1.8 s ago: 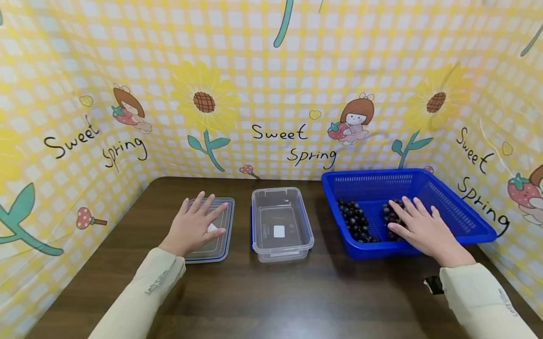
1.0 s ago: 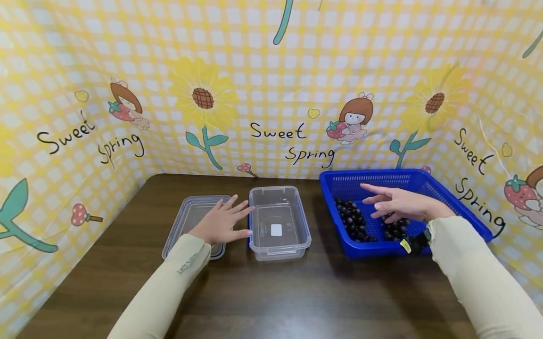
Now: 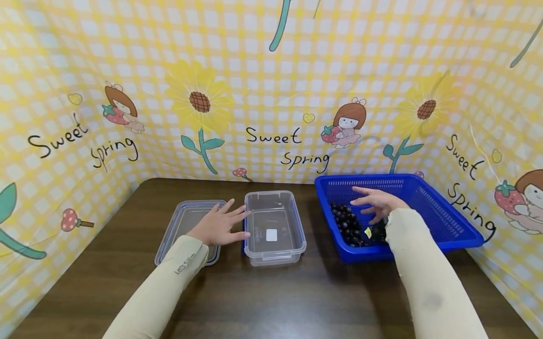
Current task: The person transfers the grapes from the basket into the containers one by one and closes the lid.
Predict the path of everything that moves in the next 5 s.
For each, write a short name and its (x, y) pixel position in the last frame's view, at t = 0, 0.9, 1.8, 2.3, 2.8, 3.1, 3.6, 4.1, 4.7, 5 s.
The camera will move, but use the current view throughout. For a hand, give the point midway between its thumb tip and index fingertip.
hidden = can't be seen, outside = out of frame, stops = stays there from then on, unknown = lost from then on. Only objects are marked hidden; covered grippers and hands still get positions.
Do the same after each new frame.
bunch of dark grapes: (348, 225) (347, 227) (346, 230) (346, 229) (350, 221) (353, 213) (361, 208) (347, 201) (301, 195) (273, 195)
right hand: (342, 194) (329, 211) (327, 220) (328, 222) unknown

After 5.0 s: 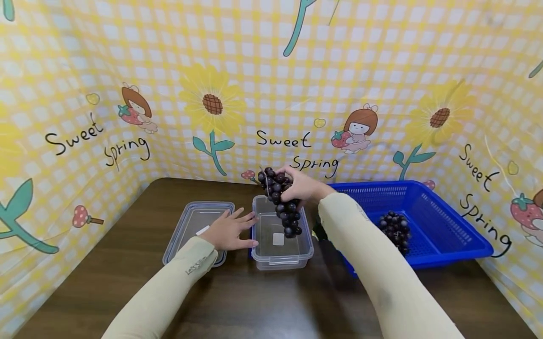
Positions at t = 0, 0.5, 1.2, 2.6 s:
bunch of dark grapes: (283, 199) (280, 216) (275, 229) (274, 233)
right hand: (270, 186) (270, 199) (266, 214) (285, 200)

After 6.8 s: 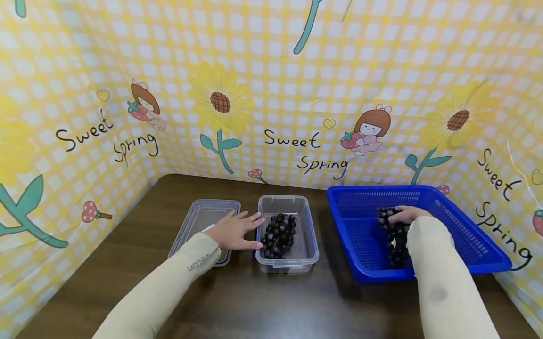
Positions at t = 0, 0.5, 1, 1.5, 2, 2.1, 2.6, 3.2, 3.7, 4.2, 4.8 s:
bunch of dark grapes: hidden hidden (392, 216) (375, 209) (331, 207) (322, 205) (302, 210) (297, 231) stops

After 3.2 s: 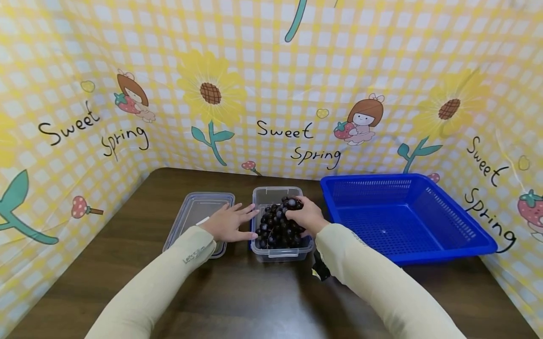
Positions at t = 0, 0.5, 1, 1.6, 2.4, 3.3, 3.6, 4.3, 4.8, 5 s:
right hand: (282, 205) (283, 206) (284, 208) (284, 218) (274, 207) (232, 217) (216, 227) (204, 246) (208, 257) (210, 259)

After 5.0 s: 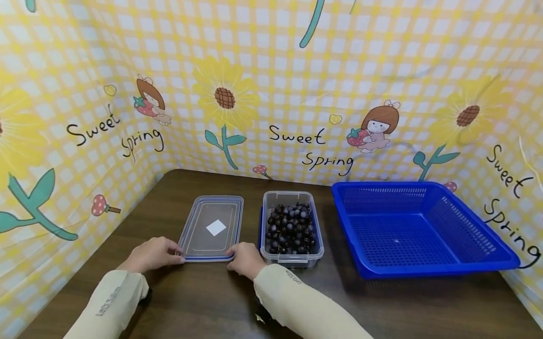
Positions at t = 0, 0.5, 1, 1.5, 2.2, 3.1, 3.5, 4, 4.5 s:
clear lid with blue trim: (212, 228) (220, 232) (217, 222) (223, 202) (262, 185) (294, 183) (296, 176) (294, 170) (294, 182)
left hand: (178, 257) (180, 260) (176, 236) (192, 202) (232, 173) (258, 151) (259, 168) (256, 160) (260, 174)
right hand: (220, 261) (221, 268) (223, 248) (243, 205) (287, 181) (317, 148) (322, 147) (315, 162) (309, 169)

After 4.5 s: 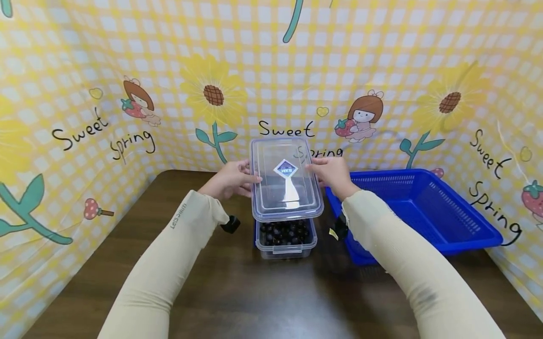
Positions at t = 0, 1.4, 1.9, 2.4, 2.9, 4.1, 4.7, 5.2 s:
clear lid with blue trim: (285, 176) (284, 204) (284, 208) (285, 208) (285, 209) (285, 214) (269, 215) (269, 216)
clear plastic container: (285, 226) (285, 226) (285, 226) (285, 226) (285, 226) (285, 226) (268, 225) (268, 227)
left hand: (251, 169) (255, 208) (256, 212) (256, 214) (257, 214) (257, 217) (241, 211) (239, 213)
right hand: (299, 162) (294, 205) (298, 208) (298, 209) (298, 210) (297, 214) (281, 218) (288, 211)

